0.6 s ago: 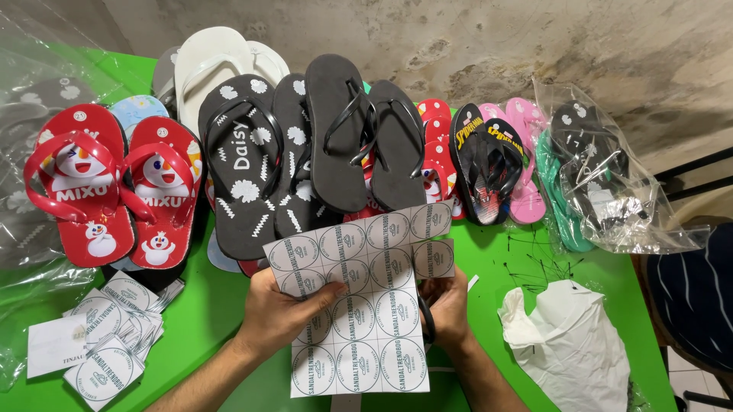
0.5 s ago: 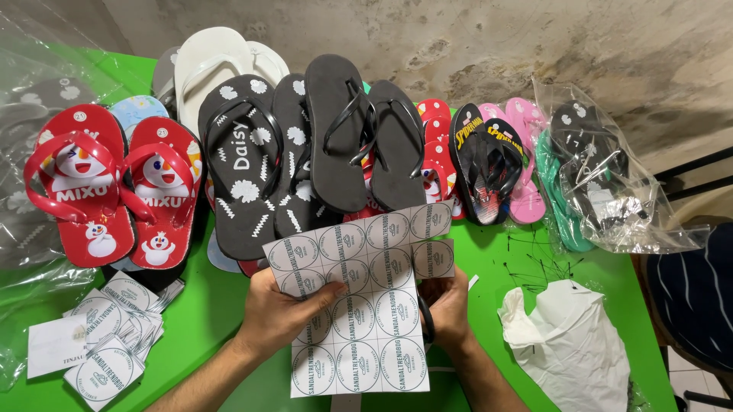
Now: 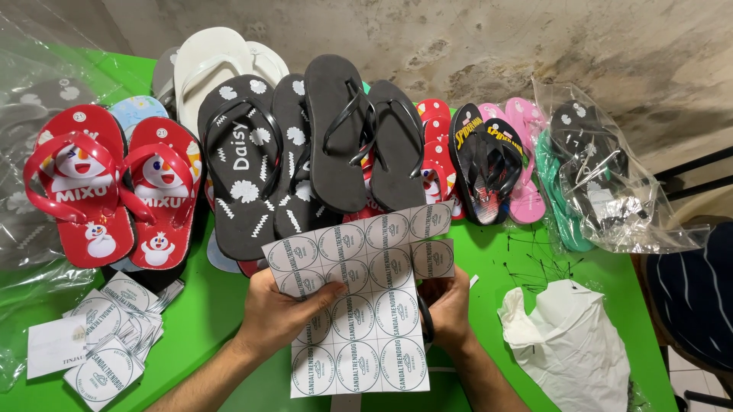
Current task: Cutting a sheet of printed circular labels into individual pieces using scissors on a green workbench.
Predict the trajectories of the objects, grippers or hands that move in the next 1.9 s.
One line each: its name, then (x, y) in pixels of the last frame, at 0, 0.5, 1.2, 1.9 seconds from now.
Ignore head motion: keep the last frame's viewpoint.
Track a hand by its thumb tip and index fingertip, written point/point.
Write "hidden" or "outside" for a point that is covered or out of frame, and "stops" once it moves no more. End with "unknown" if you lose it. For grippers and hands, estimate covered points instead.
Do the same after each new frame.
black-handled scissors: (425, 314) (424, 313) (423, 313) (429, 335)
left hand: (340, 288)/(335, 269) (341, 290)/(335, 270) (340, 289)/(334, 269) (332, 281)/(322, 281)
right hand: (393, 308)/(406, 268) (392, 307)/(406, 269) (392, 299)/(409, 279) (390, 339)/(369, 305)

